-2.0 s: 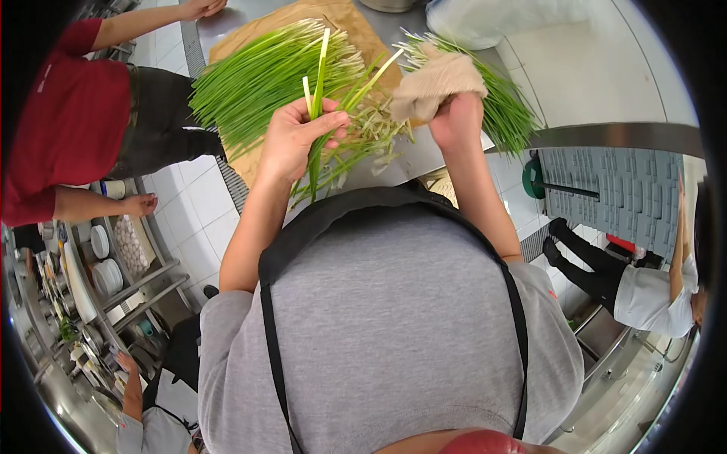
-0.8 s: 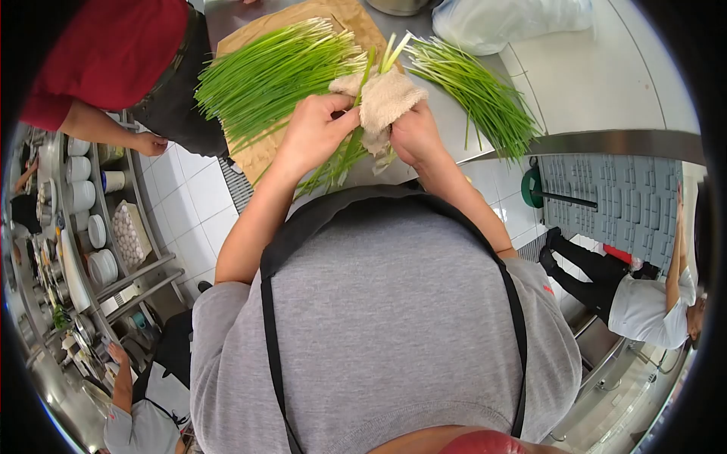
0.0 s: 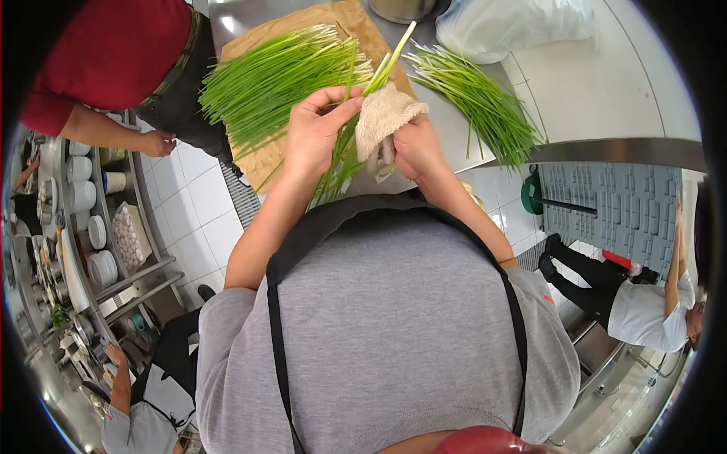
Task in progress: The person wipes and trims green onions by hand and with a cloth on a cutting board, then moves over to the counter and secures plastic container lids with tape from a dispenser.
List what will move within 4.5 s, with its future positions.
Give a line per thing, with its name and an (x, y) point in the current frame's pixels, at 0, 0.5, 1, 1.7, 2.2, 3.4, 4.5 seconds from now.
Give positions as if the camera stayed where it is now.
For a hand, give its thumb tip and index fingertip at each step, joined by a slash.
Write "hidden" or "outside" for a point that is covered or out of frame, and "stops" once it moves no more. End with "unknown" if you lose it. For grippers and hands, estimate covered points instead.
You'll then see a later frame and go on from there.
beige cloth: (384, 119) (381, 112) (369, 119) (448, 132) (390, 87) (411, 133) (417, 141)
small bunch of green onions: (354, 119) (359, 124) (340, 80) (286, 89) (355, 103) (304, 87) (493, 96)
left hand: (356, 102)/(358, 90) (357, 91)/(358, 72) (307, 43)/(322, 39) (238, 38)/(243, 39) (366, 34)/(354, 42) (252, 35)/(264, 29) (466, 59)/(464, 59)
right hand: (378, 109)/(367, 96) (368, 102)/(359, 87) (358, 109)/(347, 93) (471, 109)/(444, 98) (379, 75)/(368, 59) (401, 119)/(398, 98) (417, 153)/(418, 142)

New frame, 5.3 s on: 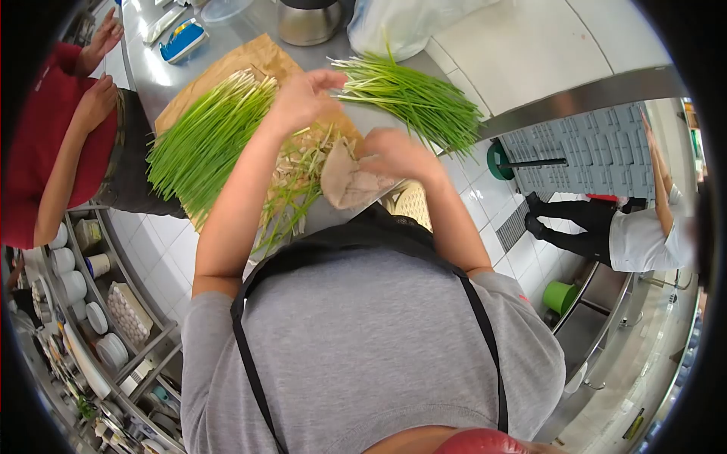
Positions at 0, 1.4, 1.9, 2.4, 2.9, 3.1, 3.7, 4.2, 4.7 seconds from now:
single green onion: hidden (357, 17) (398, 34) (381, 74) hidden hidden hidden hidden hidden
single green onion: hidden hidden hidden hidden (380, 61) (381, 65) (340, 46) hidden hidden
left hand: (339, 96)/(343, 80) outside (343, 43)/(340, 39) (320, 82)/(328, 78) (335, 66)/(337, 62) (335, 48)/(339, 41) (288, 14)/(286, 5) (239, 83)/(241, 72) (328, 96)/(332, 100)
right hand: (366, 160)/(364, 153) (411, 36)/(415, 28) (422, 49)/(421, 39) (371, 84)/(372, 81) (385, 61)/(389, 58) (379, 68)/(382, 66) (349, 56)/(350, 56) (421, 60)/(426, 55) (379, 78)/(383, 78)

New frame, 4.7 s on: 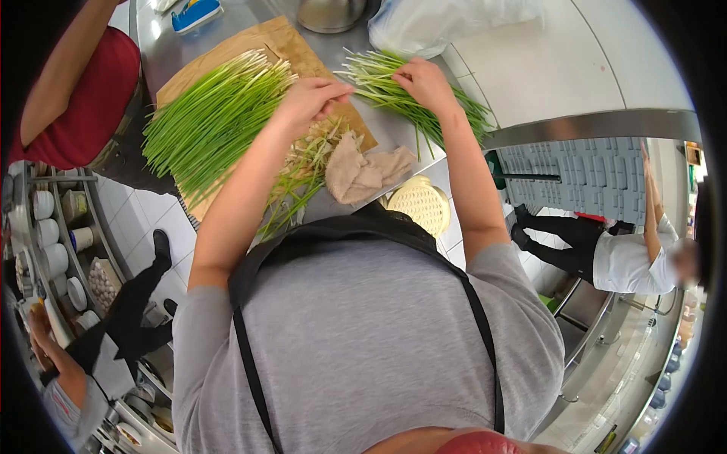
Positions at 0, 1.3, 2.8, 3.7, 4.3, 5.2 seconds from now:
pale strip of onion skin: hidden hidden hidden hidden (337, 35) (317, 38)
single green onion: hidden hidden hidden (408, 65) (420, 56) (476, 18)
left hand: (347, 87)/(349, 92) (385, 82)/(381, 84) (375, 71)/(374, 73) (364, 67)/(359, 65) (351, 46)/(352, 50) (319, 62)/(314, 67)
right hand: (397, 76)/(400, 77) (403, 77)/(405, 74) (415, 68)/(417, 67) (410, 64)/(409, 61) (413, 49)/(415, 42) outside

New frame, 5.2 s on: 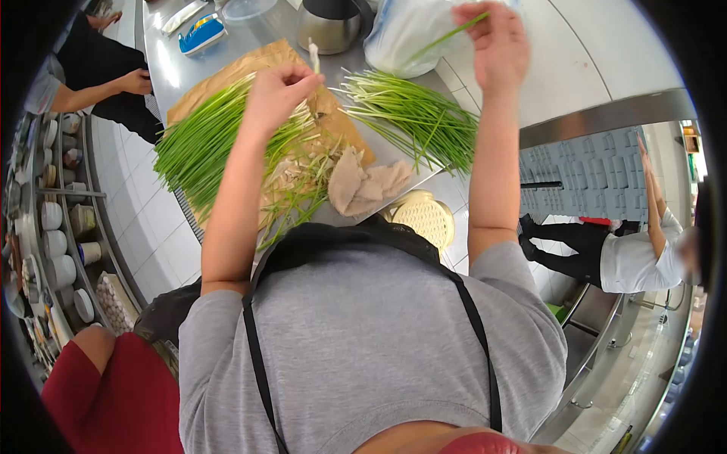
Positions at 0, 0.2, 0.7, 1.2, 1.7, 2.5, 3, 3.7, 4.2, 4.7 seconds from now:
beige cloth: (365, 182) (365, 182) (365, 182) (365, 182) (365, 182) (381, 183) (372, 190) stops
pale strip of onion skin: (315, 59) (271, 123) hidden hidden hidden hidden hidden hidden hidden hidden
single green onion: (457, 31) (485, 47) (382, 76) (480, 38) hidden hidden hidden hidden hidden hidden
single green onion: hidden hidden hidden hidden hidden hidden hidden (504, 61) (407, 86) hidden
left hand: (317, 81)/(313, 86) (263, 146)/(256, 147) (289, 118)/(288, 113) (338, 85)/(338, 75) (231, 184)/(232, 174) (351, 200)/(363, 194) (344, 213)/(354, 204) (348, 208)/(354, 200) stops
right hand: (496, 5)/outside outside (360, 80)/(362, 76) (505, 1)/outside (511, 24)/(512, 17) (418, 153)/(413, 148) (381, 124)/(385, 123) (546, 39)/(533, 32) (391, 83)/(389, 73) (377, 124)/(376, 119)

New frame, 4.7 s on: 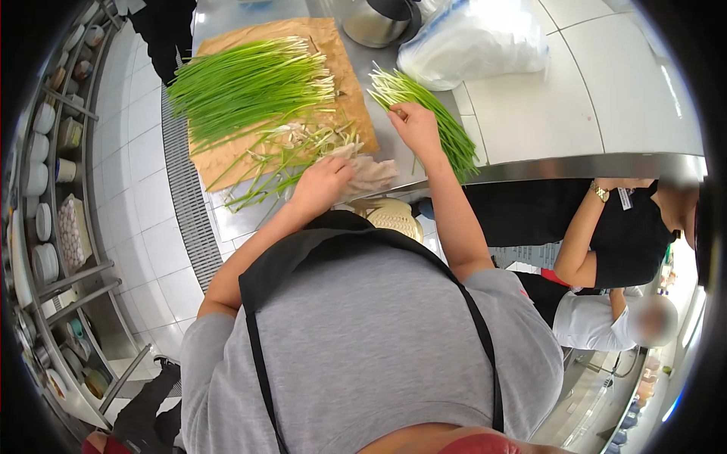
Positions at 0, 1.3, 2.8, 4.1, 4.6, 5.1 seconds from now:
beige cloth: (367, 173) (361, 156) (344, 156) (369, 165) stops
thin green onion leaf: hidden hidden hidden hidden (251, 97) (245, 117)
left hand: (345, 178)/(348, 173) (377, 75)/(376, 66) (267, 165)/(263, 159) (278, 141)/(275, 136) (250, 93)/(255, 94) (218, 99)/(222, 98)
right hand: (393, 115)/(392, 111) (401, 73)/(403, 72) (348, 149)/(341, 135) (315, 110)/(315, 102) (263, 119)/(263, 117) (296, 151)/(297, 148)

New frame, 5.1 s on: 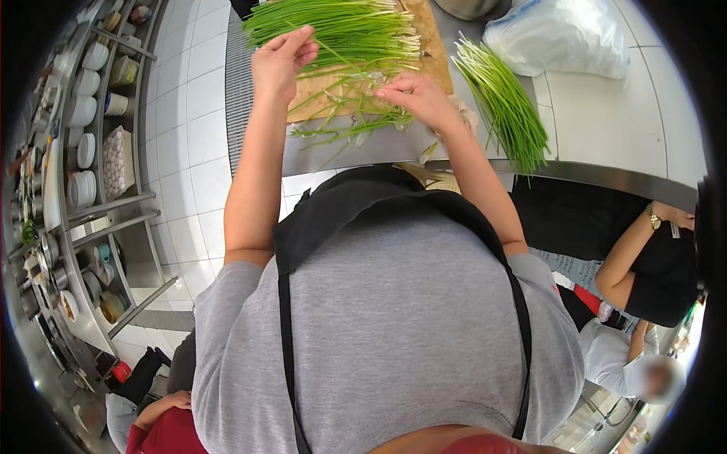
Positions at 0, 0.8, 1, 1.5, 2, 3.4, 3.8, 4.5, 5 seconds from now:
thin green onion leaf: (332, 52) (321, 72) (315, 72) hidden hidden hidden hidden hidden hidden
thin green onion leaf: hidden hidden hidden hidden (359, 63) (313, 33) (267, 49) hidden hidden
left hand: (306, 30)/(308, 31) (298, 52)/(299, 53) (292, 54)/(295, 55) (246, 52)/(255, 46) (339, 67)/(337, 61) (297, 1)/(304, 4) (222, 21)/(232, 19) (332, 84)/(323, 82) (323, 85)/(317, 81)
right hand: (380, 96)/(380, 94) (376, 98)/(377, 89) (355, 108)/(357, 102) (410, 112)/(407, 107) (388, 86)/(387, 79) (348, 99)/(350, 98) (383, 83)/(383, 81) (407, 104)/(402, 97) (399, 71)/(399, 66)

